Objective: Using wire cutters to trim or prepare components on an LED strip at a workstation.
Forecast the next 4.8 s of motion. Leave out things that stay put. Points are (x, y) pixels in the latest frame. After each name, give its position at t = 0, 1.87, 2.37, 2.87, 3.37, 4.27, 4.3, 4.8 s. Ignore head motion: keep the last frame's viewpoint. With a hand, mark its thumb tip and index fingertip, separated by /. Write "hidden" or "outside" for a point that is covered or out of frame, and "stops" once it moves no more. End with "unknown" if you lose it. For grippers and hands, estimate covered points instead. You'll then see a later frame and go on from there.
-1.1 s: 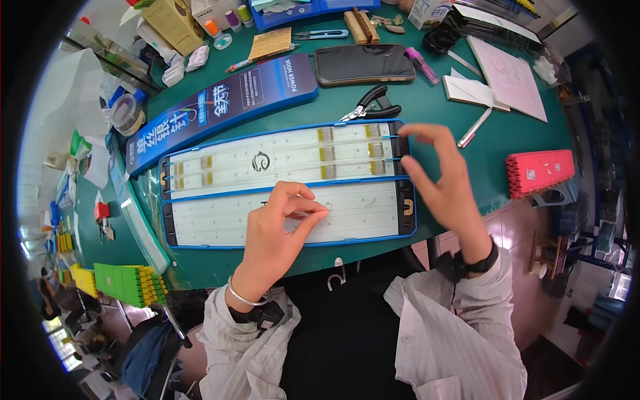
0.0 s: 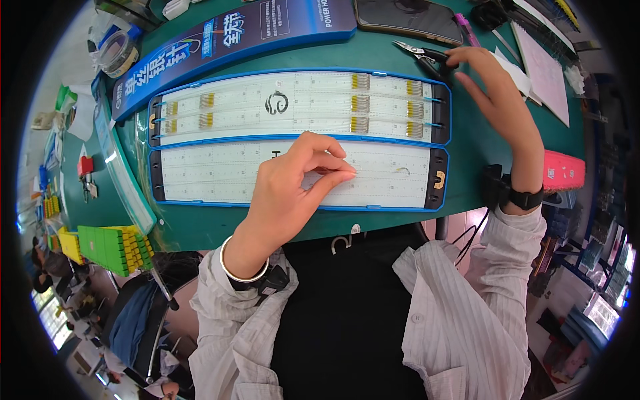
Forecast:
black-handled wire cutters: (432, 60) (436, 68) (521, 110) (459, 160) (462, 134) (456, 136) (453, 139) (406, 179)
fishing hook with yellow-tied line: (358, 174) (358, 174) (358, 171) (358, 176) (353, 185) (354, 190) (353, 191) (355, 182)
left hand: (344, 173)/(334, 153) (344, 173)/(333, 153) (343, 172)/(334, 153) (344, 180)/(332, 159) (338, 191)/(319, 170) (335, 199)/(323, 174) (335, 198)/(323, 177) (335, 180)/(319, 167)
right hand: (460, 78)/(451, 62) (446, 74)/(443, 63) (530, 103)/(515, 95) (446, 181)/(474, 118) (473, 154)/(480, 158) (449, 180)/(474, 135) (443, 178)/(473, 139) (390, 205)/(434, 187)

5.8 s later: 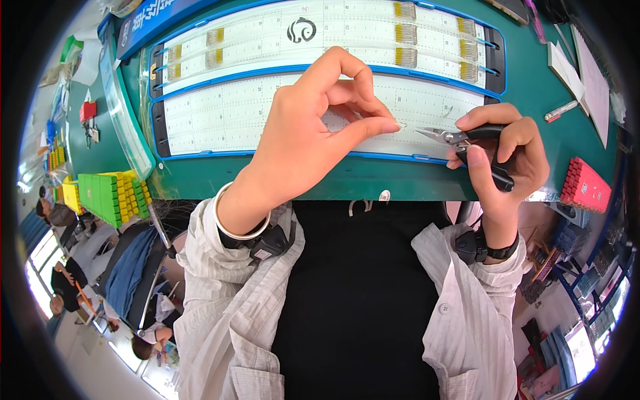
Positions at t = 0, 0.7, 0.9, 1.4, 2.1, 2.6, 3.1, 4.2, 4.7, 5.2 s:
black-handled wire cutters: (472, 146) (462, 146) (464, 144) (455, 149) stops
fishing hook with yellow-tied line: (403, 126) (405, 129) (409, 131) (399, 139) stops
left hand: (383, 123)/(360, 94) (392, 129)/(370, 103) (389, 134)/(376, 95) (346, 187)/(376, 145) (337, 164)/(376, 145) (338, 175)/(380, 148) (341, 166)/(363, 143) (339, 164)/(324, 144) (338, 163)/(338, 140) (343, 164)/(365, 142)
right hand: (467, 142)/(499, 150) (447, 159)/(487, 155) (455, 154)/(491, 155) (454, 142)/(483, 156) (463, 150)/(488, 164) (467, 149)/(488, 165) (459, 152)/(485, 167) (461, 150)/(488, 162) stops

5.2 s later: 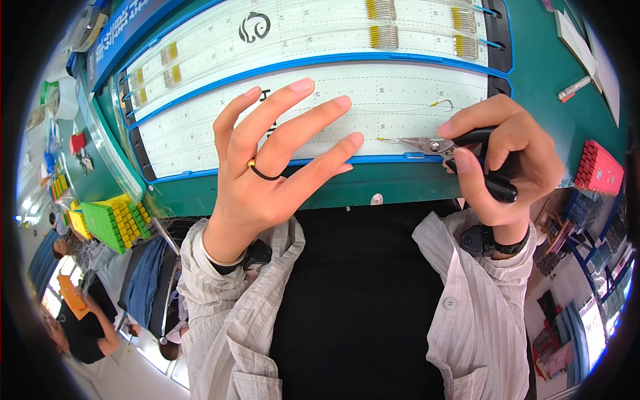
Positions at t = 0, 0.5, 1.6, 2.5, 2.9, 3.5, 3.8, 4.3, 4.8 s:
black-handled wire cutters: (457, 150) (534, 134) (452, 153) (452, 151) (453, 151) (448, 144) (480, 152) (479, 136) (508, 130)
left hand: (329, 165)/(348, 142) (322, 164)/(351, 144) (332, 158)/(361, 141) (336, 155)/(363, 137) (325, 168)/(334, 142) (323, 166)/(327, 141) (357, 157)/(332, 147) (345, 153)/(318, 151) (349, 160)/(316, 157)
right hand: (466, 147)/(498, 162) (561, 138)/(570, 153) (462, 149)/(490, 168) (466, 143)/(492, 168) (464, 145)/(490, 168) (460, 138)/(489, 160) (485, 137)/(505, 161) (479, 125)/(498, 143) (519, 116)/(525, 128)

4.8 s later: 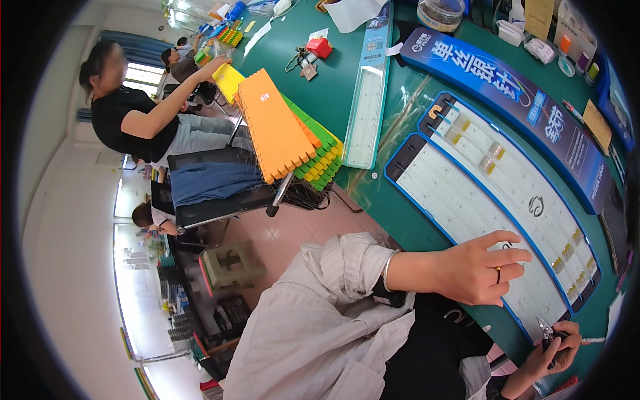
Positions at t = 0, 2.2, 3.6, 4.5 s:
black-handled wire cutters: (550, 338) (580, 325) (584, 320) (563, 317)
left hand: (491, 296)/(489, 283) (350, 285)/(328, 279) (304, 360)/(248, 346) (502, 305)/(536, 271)
right hand: (561, 334)/(556, 343) (587, 326)/(592, 324) (594, 320)/(596, 315) (574, 307)/(573, 316)

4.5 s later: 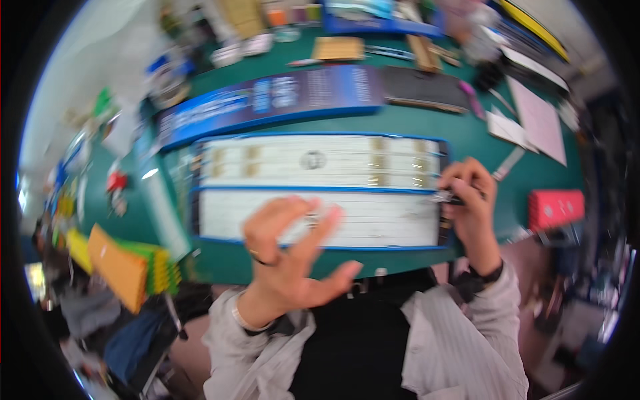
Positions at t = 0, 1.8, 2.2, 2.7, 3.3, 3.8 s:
black-handled wire cutters: (452, 197) (459, 241) (462, 241) (463, 244) stops
left hand: (353, 257)/(335, 212) (392, 269)/(410, 239) (386, 274)/(412, 247) (393, 273)/(410, 248) (381, 264)/(406, 246) (380, 261)/(400, 246)
right hand: (453, 181)/(462, 185) (459, 244)/(477, 240) (466, 242)/(481, 243) (469, 240)/(481, 246) (463, 244)/(478, 247) (465, 245)/(480, 247)

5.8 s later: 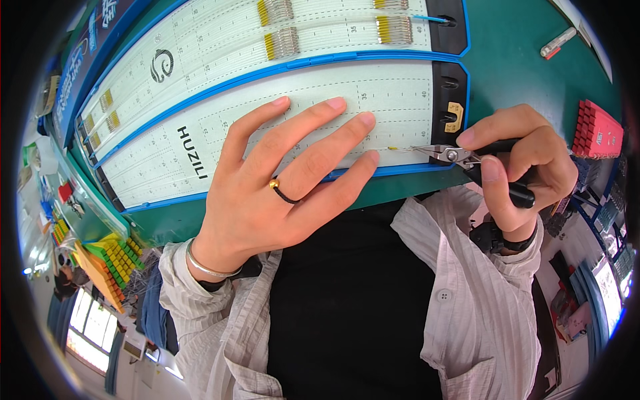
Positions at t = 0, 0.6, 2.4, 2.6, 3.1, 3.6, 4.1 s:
black-handled wire cutters: (472, 159) (473, 159) (473, 160) (473, 160) (482, 162) (505, 150) (517, 142)
left hand: (330, 174)/(361, 160) (331, 178)/(371, 160) (330, 190)/(376, 161) stops
right hand: (487, 156)/(509, 173) (486, 156)/(509, 172) (485, 158)/(510, 174) (485, 158)/(510, 174) (497, 164)/(521, 170) (509, 191)/(537, 166) (529, 171)/(548, 161)

